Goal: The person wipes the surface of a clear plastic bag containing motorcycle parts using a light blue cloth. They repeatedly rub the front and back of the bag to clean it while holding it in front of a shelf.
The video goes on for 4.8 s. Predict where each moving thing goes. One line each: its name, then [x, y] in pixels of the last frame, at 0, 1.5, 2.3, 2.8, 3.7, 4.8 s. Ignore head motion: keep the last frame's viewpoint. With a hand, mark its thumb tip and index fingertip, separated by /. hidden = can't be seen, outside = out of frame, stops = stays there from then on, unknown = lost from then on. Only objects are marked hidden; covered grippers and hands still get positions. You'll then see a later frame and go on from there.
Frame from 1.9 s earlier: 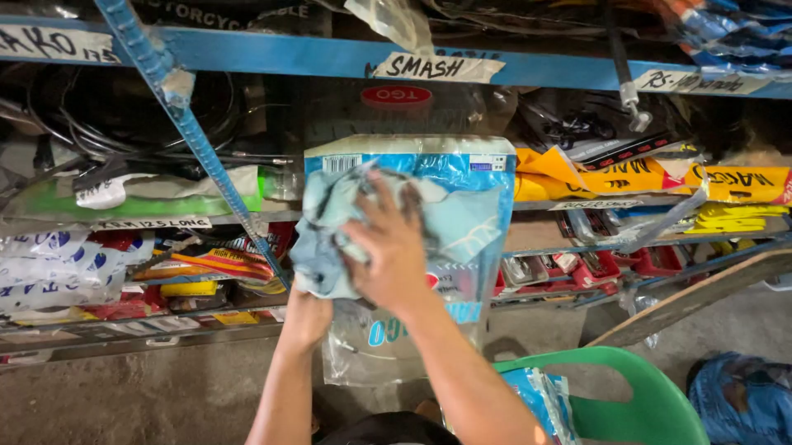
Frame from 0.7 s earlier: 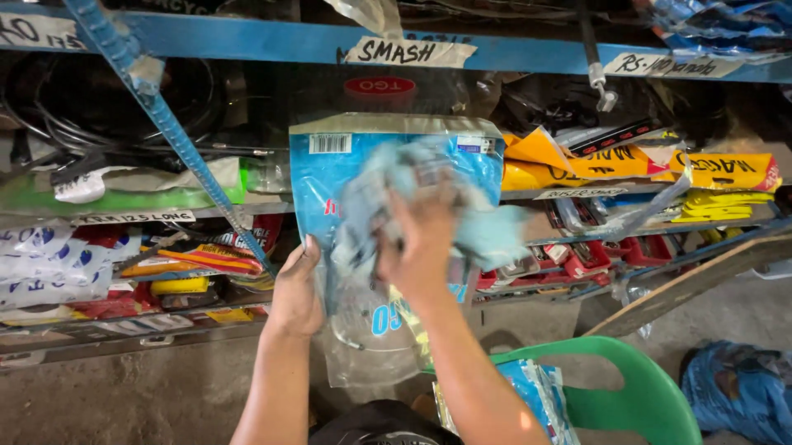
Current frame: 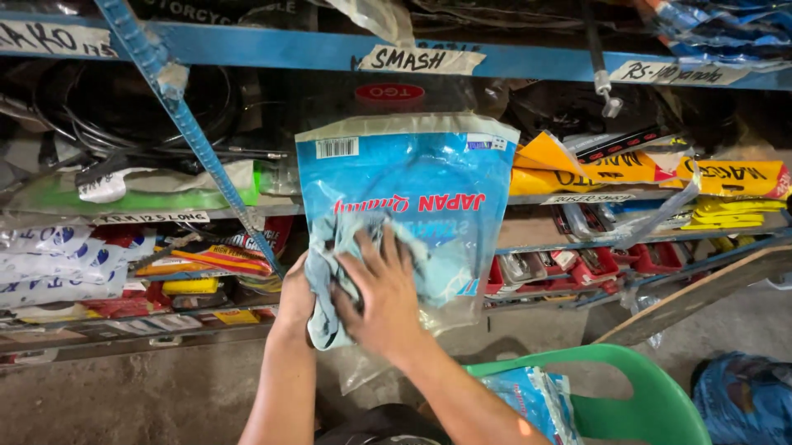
light blue cloth: [365, 266] [464, 176] [472, 187] [450, 210] [432, 189] [429, 218]
clear and blue plastic parts bag: [402, 241] [374, 207] [378, 210] [384, 169] [387, 160] [375, 156]
left hand: [316, 244]/[333, 233] [338, 247]/[347, 237] [335, 299]/[345, 269] [305, 215]/[319, 201] [316, 228]/[323, 203] [284, 223]/[303, 201]
right hand: [330, 286]/[332, 252] [455, 183]/[464, 148] [460, 206]/[468, 165] [462, 229]/[461, 201] [399, 193]/[413, 169] [395, 235]/[387, 224]

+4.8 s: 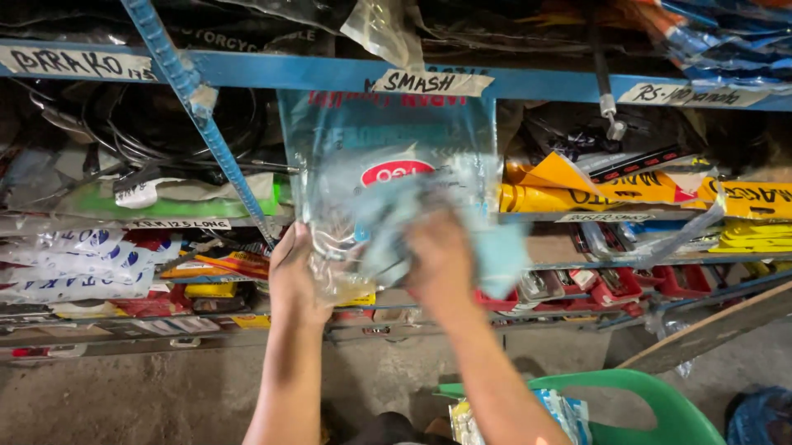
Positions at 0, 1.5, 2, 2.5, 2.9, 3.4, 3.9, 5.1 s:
light blue cloth: [439, 229] [448, 214] [457, 185] [419, 239] [449, 190] [438, 167] [441, 190] [395, 212]
clear and blue plastic parts bag: [390, 167] [364, 167] [375, 167] [380, 170] [372, 173] [378, 172] [392, 162] [422, 155]
left hand: [300, 227]/[319, 207] [344, 258]/[365, 244] [382, 246]/[390, 238] [369, 263]/[377, 252] [365, 252]/[378, 245] [403, 255]/[415, 262] [398, 243]/[403, 236] [349, 270]/[357, 251]
right hand: [406, 244]/[399, 233] [439, 234]/[446, 223] [456, 206]/[449, 168] [392, 261]/[383, 238] [450, 218]/[456, 194] [444, 201]/[442, 176] [431, 210]/[429, 191] [360, 222]/[356, 210]

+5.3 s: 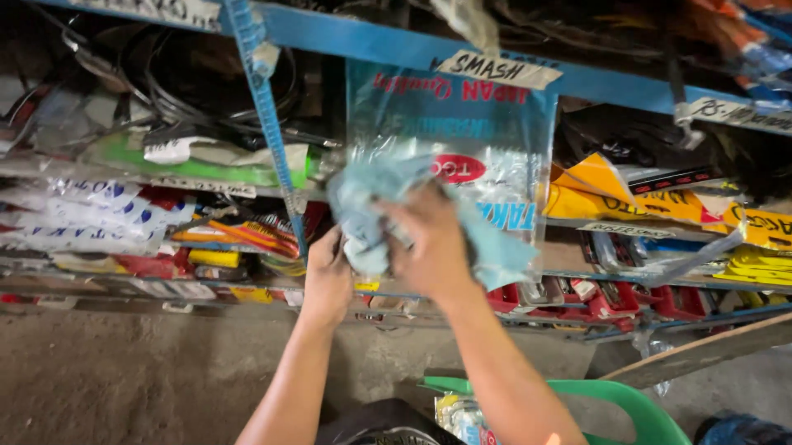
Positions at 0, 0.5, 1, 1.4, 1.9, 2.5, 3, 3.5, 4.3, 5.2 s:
light blue cloth: [408, 213] [454, 208] [486, 206] [492, 233] [503, 251] [413, 241] [455, 199] [497, 178] [393, 198] [449, 264]
clear and blue plastic parts bag: [445, 158] [438, 162] [439, 162] [435, 163] [436, 170] [429, 199] [423, 203] [417, 238] [425, 240] [419, 242]
left hand: [349, 232]/[367, 227] [366, 238]/[377, 230] [371, 231]/[385, 235] [362, 231]/[372, 224] [334, 229]/[348, 217] [379, 228]/[387, 222] [357, 236]/[372, 225] [348, 239]/[363, 241] [340, 250]/[353, 251] [345, 238]/[357, 246]
right hand: [388, 231]/[373, 204] [437, 229]/[439, 194] [467, 226]/[482, 192] [469, 251]/[480, 217] [494, 259]/[518, 240] [397, 262]/[392, 235] [429, 213]/[437, 192] [476, 193]/[495, 154] [359, 211]/[367, 192] [455, 275]/[438, 258]

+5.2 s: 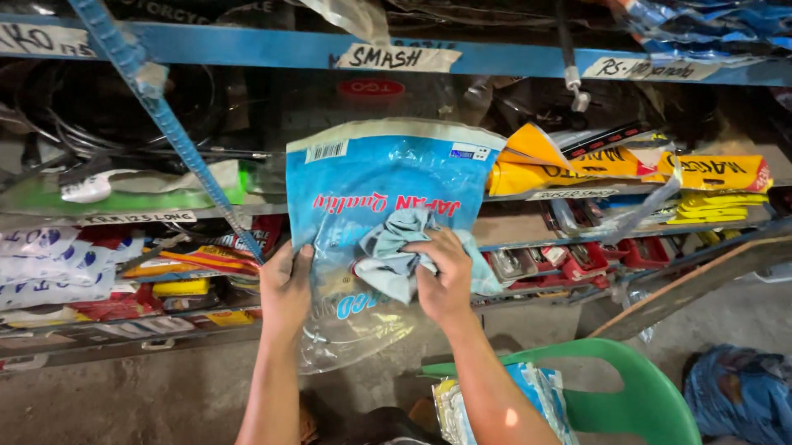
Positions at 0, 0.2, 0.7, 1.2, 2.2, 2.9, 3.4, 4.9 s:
light blue cloth: [415, 253] [409, 274] [372, 355] [382, 410] [509, 206] [387, 208] [362, 212] [388, 196]
clear and blue plastic parts bag: [381, 237] [382, 237] [427, 257] [429, 275] [398, 209] [386, 233] [366, 286] [363, 238]
left hand: [306, 245]/[320, 251] [306, 247]/[321, 256] [352, 360]/[377, 304] [325, 379]/[366, 348] [321, 287]/[315, 287] [325, 278]/[323, 289] [330, 285]/[326, 295] [323, 250]/[319, 274]
right hand: [423, 264]/[402, 249] [429, 245]/[419, 216] [347, 327]/[357, 287] [394, 355]/[392, 335] [529, 210]/[562, 190] [348, 212]/[373, 179] [353, 183]/[371, 174] [371, 194]/[369, 194]

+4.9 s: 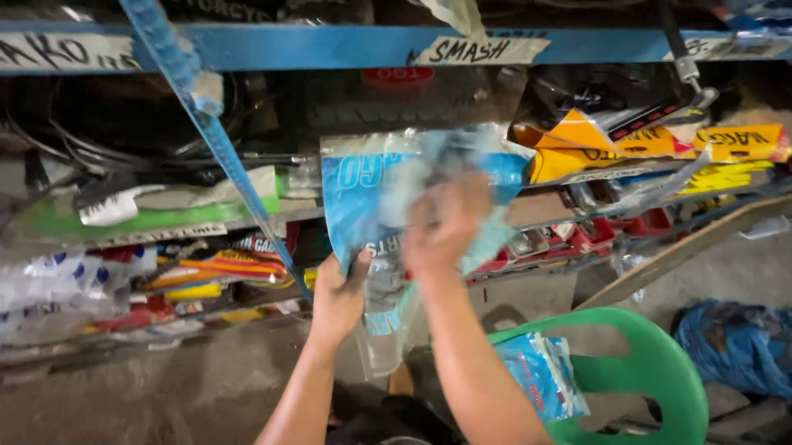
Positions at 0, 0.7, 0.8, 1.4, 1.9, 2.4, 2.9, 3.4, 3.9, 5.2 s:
light blue cloth: [443, 192] [484, 198] [467, 189] [457, 188] [448, 191] [447, 175] [412, 188] [425, 179] [463, 158] [402, 204]
clear and blue plastic parts bag: [408, 235] [412, 215] [424, 214] [437, 195] [415, 197] [422, 197] [422, 186] [412, 179] [410, 169] [423, 159]
left hand: [366, 249]/[364, 275] [370, 227]/[381, 246] [381, 226]/[389, 251] [380, 256]/[371, 279] [339, 252]/[344, 265] [347, 247]/[355, 240] [344, 227]/[353, 220] [346, 227]/[357, 221] [362, 246]/[360, 274] [338, 226]/[344, 250]
right hand: [425, 190]/[421, 189] [460, 196]/[456, 179] [439, 194]/[433, 177] [403, 195]/[448, 160] [387, 198]/[418, 159] [424, 179]/[437, 164] [402, 210]/[434, 165] [449, 216]/[498, 183] [426, 157]/[458, 133] [383, 218]/[368, 215]

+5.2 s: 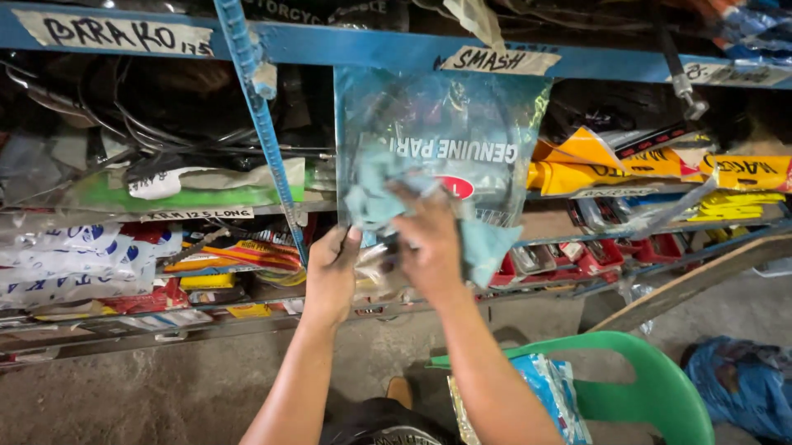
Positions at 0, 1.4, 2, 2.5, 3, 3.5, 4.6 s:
light blue cloth: [415, 213] [447, 196] [476, 186] [450, 184] [523, 196] [370, 215] [528, 261]
clear and blue plastic parts bag: [436, 173] [422, 155] [433, 151] [433, 154] [399, 141] [409, 137] [429, 173]
left hand: [354, 230]/[359, 252] [367, 239]/[380, 257] [348, 237]/[362, 240] [356, 233]/[351, 235] [309, 225]/[332, 205] [321, 222]/[327, 210] [329, 240]/[344, 244]
right hand: [396, 225]/[383, 221] [401, 189]/[403, 192] [449, 192]/[449, 200] [430, 192]/[431, 179] [507, 210]/[522, 198] [369, 252]/[350, 227] [531, 230]/[530, 216]

